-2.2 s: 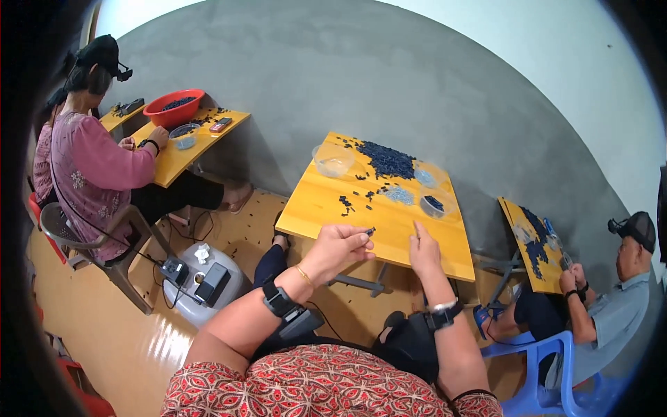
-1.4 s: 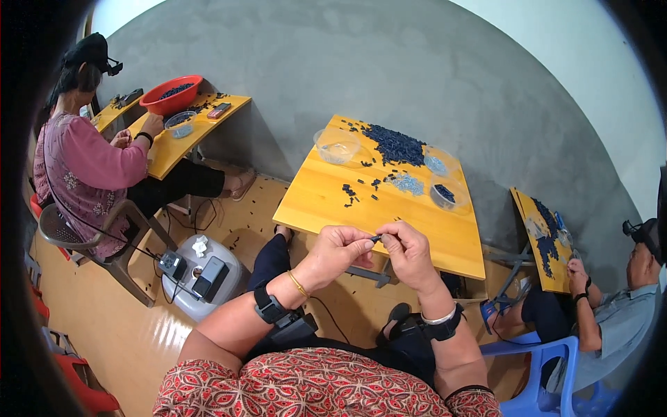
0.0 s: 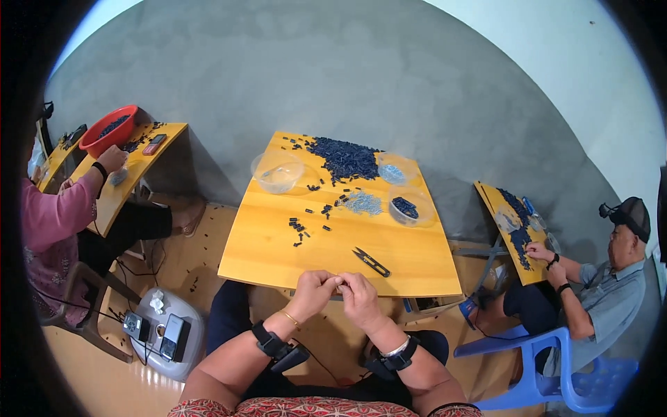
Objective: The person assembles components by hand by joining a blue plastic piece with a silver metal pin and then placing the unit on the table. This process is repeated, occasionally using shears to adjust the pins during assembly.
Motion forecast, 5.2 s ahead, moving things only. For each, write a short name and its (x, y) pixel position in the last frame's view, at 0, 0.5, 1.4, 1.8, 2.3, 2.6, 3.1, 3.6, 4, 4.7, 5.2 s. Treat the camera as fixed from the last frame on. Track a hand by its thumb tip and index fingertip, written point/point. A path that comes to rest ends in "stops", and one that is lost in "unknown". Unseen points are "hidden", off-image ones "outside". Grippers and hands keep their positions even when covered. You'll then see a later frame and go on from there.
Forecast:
black thread shears: (372, 262) (372, 262) (372, 262) (372, 262) (372, 262) (372, 262) (372, 262) (372, 262) hidden hidden (380, 247)
small dark blue plastic piece: hidden hidden hidden hidden hidden (329, 213) (325, 213) (327, 225) (330, 256) (325, 262) (325, 263)
left hand: (336, 280)/(337, 285) (336, 281)/(339, 279) (325, 276)/(332, 275) (325, 274)/(332, 273) (324, 275)/(333, 274) (325, 273)/(333, 273) (324, 274)/(332, 273) (320, 266)/(330, 267) (320, 258)/(328, 260) (322, 264)/(327, 262) (319, 265)/(323, 263)
right hand: (345, 287)/(343, 275) (397, 200)/(397, 193) (344, 213)/(342, 207) (345, 204)/(341, 200) (335, 209)/(331, 205) (338, 211)/(338, 209) (332, 219)/(331, 215) (329, 231)/(327, 226) (330, 261)/(326, 255) (331, 264)/(332, 259) (382, 256)/(382, 252)

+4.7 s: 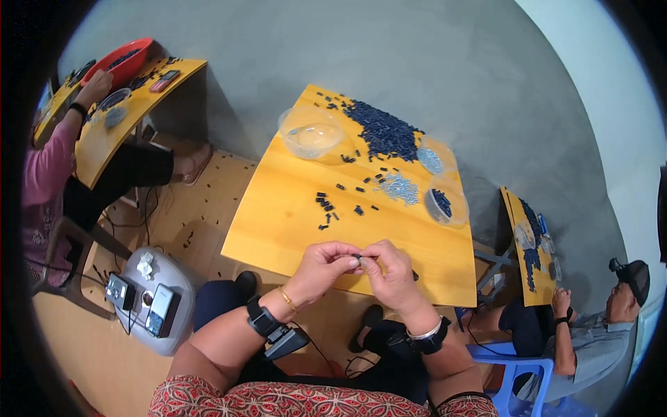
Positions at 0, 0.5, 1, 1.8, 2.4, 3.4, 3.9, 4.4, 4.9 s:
tiny silver metal pin: hidden hidden hidden (393, 209) (364, 251) stops
right hand: (364, 261)/(367, 256) (411, 252)/(412, 248) (381, 196)/(382, 195) (388, 215)/(391, 212) (367, 252)/(364, 246) (362, 251)/(364, 245) (358, 250)/(361, 243) stops

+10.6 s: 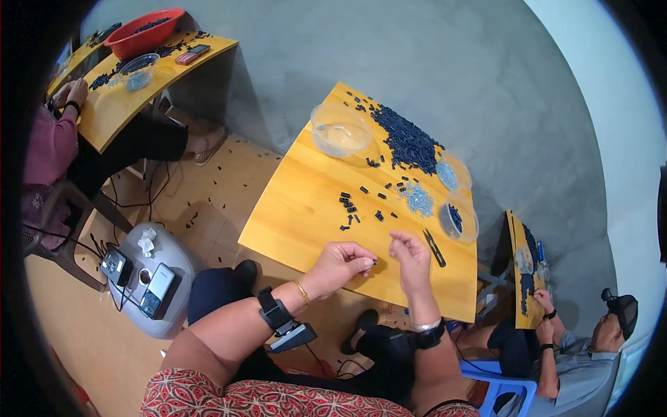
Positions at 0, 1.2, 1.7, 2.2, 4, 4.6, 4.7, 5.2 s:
left hand: (368, 261)/(371, 261) (360, 255)/(366, 254) (362, 255)/(367, 252) (363, 255)/(369, 252) (366, 258)/(369, 256) (384, 273)/(386, 268) (384, 273)/(386, 269) (377, 276)/(379, 272)
right hand: (390, 246)/(386, 239) (390, 234)/(391, 229) (389, 256)/(389, 254) (393, 251)/(390, 252) (383, 263)/(379, 259) (386, 278)/(389, 275) (386, 279)/(388, 275) (386, 284)/(385, 280)

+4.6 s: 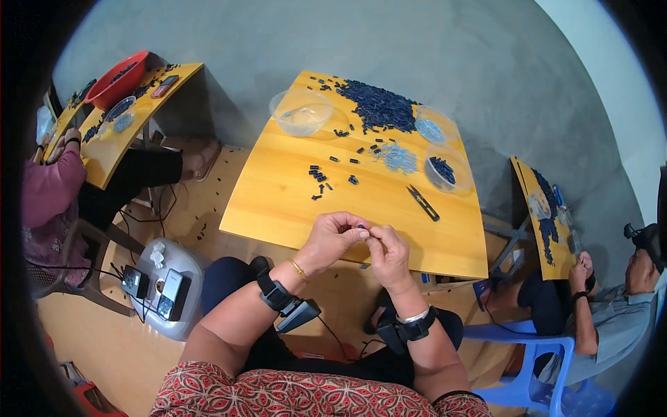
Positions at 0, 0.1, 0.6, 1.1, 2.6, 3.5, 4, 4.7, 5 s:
small dark blue plastic piece: (362, 227) (362, 227) hidden hidden hidden (371, 246) (368, 242) hidden hidden
left hand: (364, 235)/(365, 229) (365, 235)/(366, 230) (363, 240)/(363, 236) (361, 238)/(363, 238) (359, 238)/(356, 237) (359, 246)/(359, 256) (357, 241)/(358, 247) (325, 222)/(321, 223) (327, 223)/(323, 223)
right hand: (368, 240)/(370, 236) (370, 241)/(370, 237) (373, 247)/(371, 243) (384, 203)/(378, 200) (371, 211)/(369, 211) (387, 250)/(386, 243) (377, 245)/(380, 236) (372, 171)/(371, 164) (358, 168)/(358, 162)

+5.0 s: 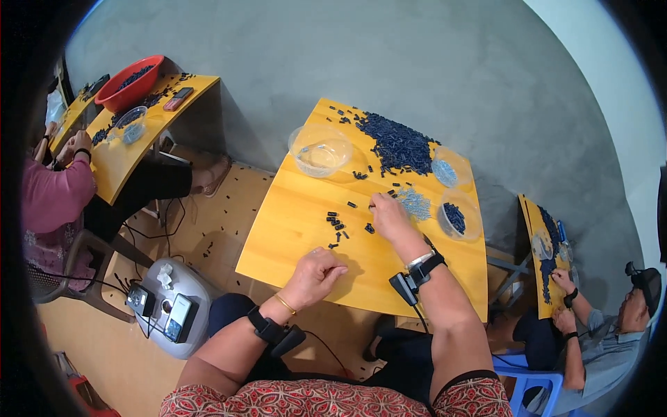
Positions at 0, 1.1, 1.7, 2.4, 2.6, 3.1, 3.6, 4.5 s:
small dark blue plastic piece: (371, 205) (353, 267) stops
left hand: (342, 272)/(338, 271) (347, 270)/(350, 269) stops
right hand: (372, 211)/(372, 205) (420, 239)/(420, 233) (396, 243)/(396, 236) (401, 247)/(400, 241) (400, 246)/(403, 246) (411, 244)/(413, 244) (420, 252)/(419, 248) (393, 283)/(393, 282)

